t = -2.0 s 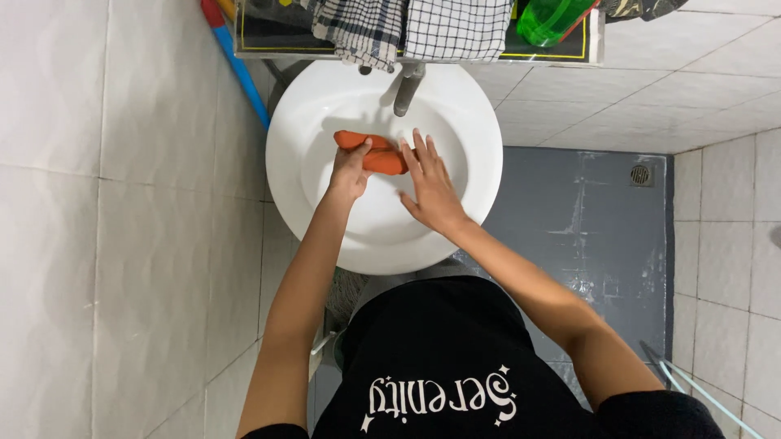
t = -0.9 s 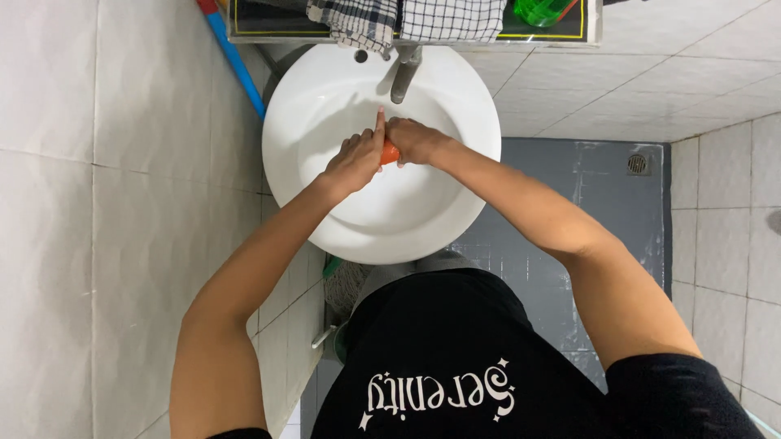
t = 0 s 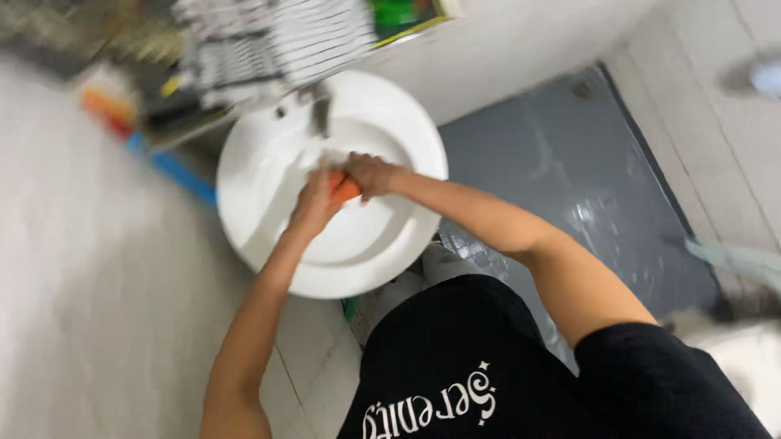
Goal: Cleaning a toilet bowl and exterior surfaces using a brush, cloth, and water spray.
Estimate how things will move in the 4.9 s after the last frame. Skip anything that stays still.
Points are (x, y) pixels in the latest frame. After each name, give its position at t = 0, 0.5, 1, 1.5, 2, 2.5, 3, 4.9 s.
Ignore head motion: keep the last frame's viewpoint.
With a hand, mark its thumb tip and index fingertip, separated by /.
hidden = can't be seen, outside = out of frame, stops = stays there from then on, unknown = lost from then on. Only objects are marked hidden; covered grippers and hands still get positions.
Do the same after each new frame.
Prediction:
orange cloth: (345, 187) (463, 191) (691, 350) outside outside outside outside (689, 423)
left hand: (344, 196)/(330, 161) (452, 186)/(445, 178) (661, 339)/(669, 306) (766, 434)/(759, 421) outside outside outside/(666, 436) (727, 384)/(728, 378)
right hand: (364, 205)/(340, 177) (468, 217)/(493, 189) (731, 384)/(724, 379) outside outside outside outside (666, 419)/(689, 418)

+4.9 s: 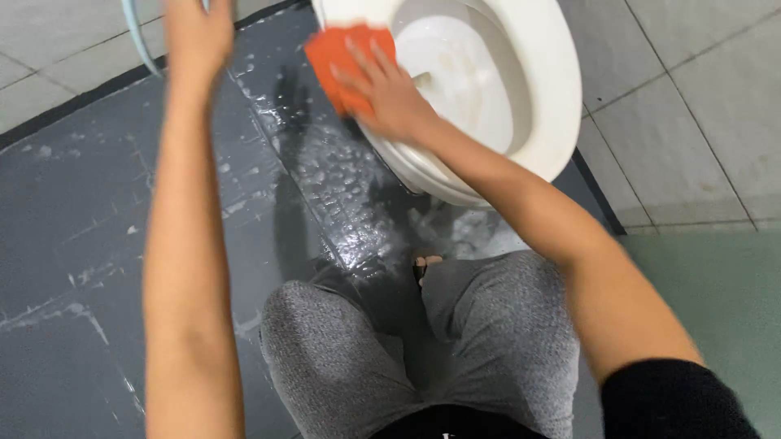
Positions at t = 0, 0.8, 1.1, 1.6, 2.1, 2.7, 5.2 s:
orange cloth: (348, 67) (371, 125) (469, 184) (565, 11) outside outside hidden
left hand: outside (303, 145)/(296, 119) (256, 166)/(248, 146) (256, 227)/(247, 214) (236, 243)/(230, 233) (202, 256)/(199, 248) (224, 271)/(222, 264)
right hand: (354, 111)/(335, 69) (357, 169)/(354, 123) (461, 219)/(454, 180) (550, 46)/(556, 1) (379, 31)/(370, 23) outside outside

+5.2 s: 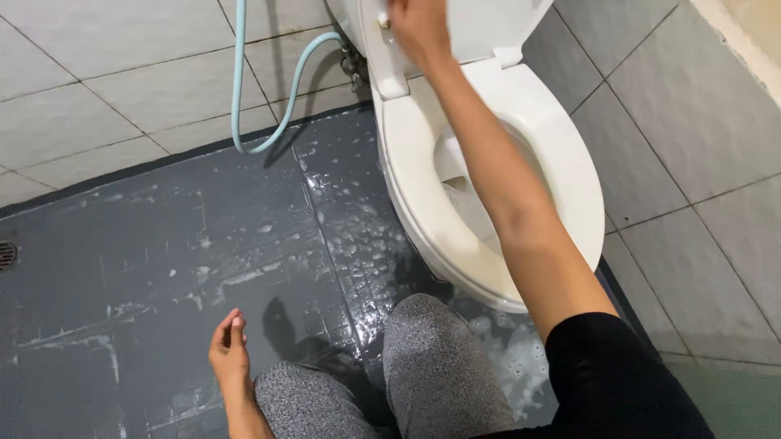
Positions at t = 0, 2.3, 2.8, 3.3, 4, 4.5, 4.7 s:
orange cloth: hidden (596, 240) (528, 84) (610, 269) (687, 256) (621, 197) (584, 188)
white toilet lid: (470, 24) (470, 24) (517, 58) (565, 92) (516, 161) stops
right hand: (392, 20)/(390, 3) (608, 271)/(589, 243) (539, 120)/(529, 91) (629, 272)/(625, 267) (718, 258)/(709, 249) (621, 209)/(619, 188) (579, 189)/(581, 173)

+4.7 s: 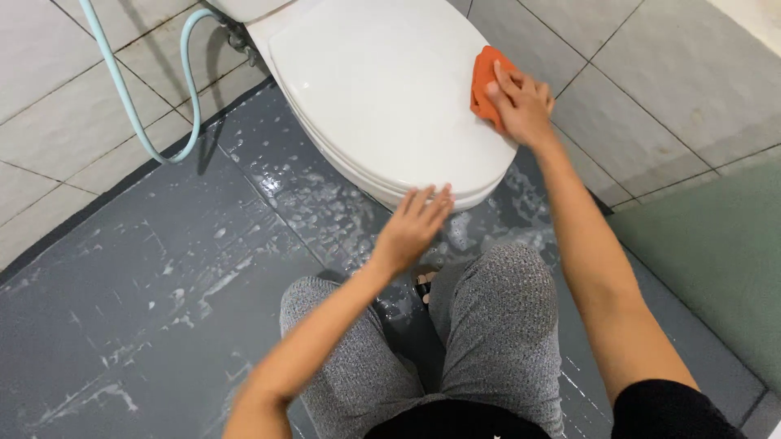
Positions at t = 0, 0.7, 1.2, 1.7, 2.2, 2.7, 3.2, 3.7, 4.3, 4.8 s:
orange cloth: (494, 88) (477, 73) (373, 127) (380, 75) outside (293, 84) (452, 5) (326, 114) (466, 15) (303, 131)
left hand: (443, 225)/(455, 195) (431, 242)/(447, 212) (453, 240)/(452, 202) (462, 236)/(449, 190) (463, 234)/(453, 184) (460, 229)/(449, 179) (457, 225)/(444, 178) (449, 231)/(440, 189) (442, 245)/(435, 203) (440, 247)/(430, 205)
right hand: (488, 90)/(489, 74) (465, 101)/(455, 68) (385, 158)/(355, 126) (381, 118)/(356, 84) outside (314, 112)/(280, 89) (444, 10)/outside (349, 143)/(315, 122) (456, 29)/outside (315, 166)/(285, 138)

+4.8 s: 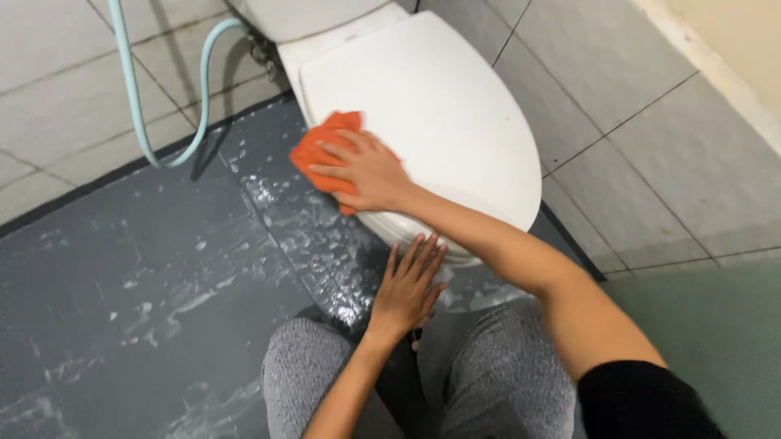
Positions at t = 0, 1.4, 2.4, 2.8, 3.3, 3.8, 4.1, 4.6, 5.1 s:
orange cloth: (333, 155) (541, 153) (489, 269) (446, 265) (323, 114) (386, 242) (305, 71) (384, 216) (312, 52)
left hand: (447, 287)/(443, 244) (391, 248)/(391, 228) (396, 195)/(393, 167) (359, 269)/(364, 262) (418, 336)/(437, 302) (444, 317)/(468, 291) (438, 334)/(442, 321) (351, 326)/(336, 305) (347, 322)/(328, 305)
right hand: (338, 190)/(315, 158) (522, 168)/(535, 137) (457, 282)/(475, 259) (456, 291)/(426, 272) (329, 151)/(331, 135) (392, 251)/(396, 245) (307, 107)/(304, 87) (389, 246)/(384, 225) (311, 83)/(307, 64)

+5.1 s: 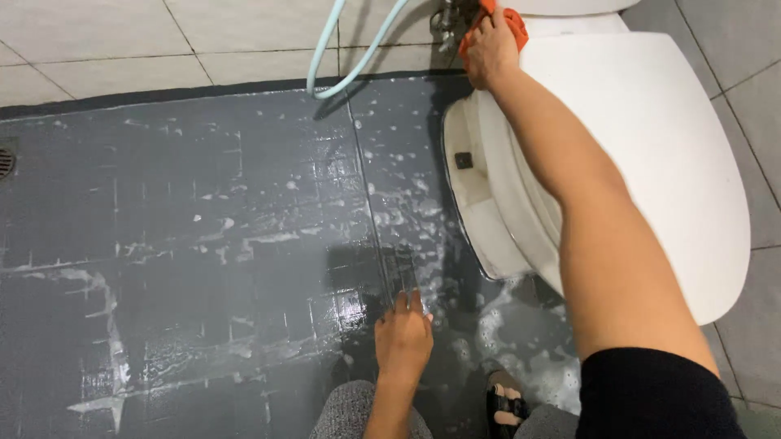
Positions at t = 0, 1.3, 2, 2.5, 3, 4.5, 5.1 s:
orange cloth: (494, 37) (495, 205) (483, 75) (488, 166) (500, 56) (478, 53) (486, 164)
left hand: (428, 317)/(412, 291) (416, 302)/(407, 283) (419, 299)/(413, 279) (419, 296)/(418, 275) (388, 340)/(385, 320) (404, 306)/(399, 285) (379, 263)/(381, 245)
right hand: (477, 67)/(481, 47) (544, 144)/(543, 144) (479, 81)/(488, 57) (484, 184)/(490, 173) (476, 80)/(489, 60) (467, 88)/(466, 73) (469, 192)/(468, 158)

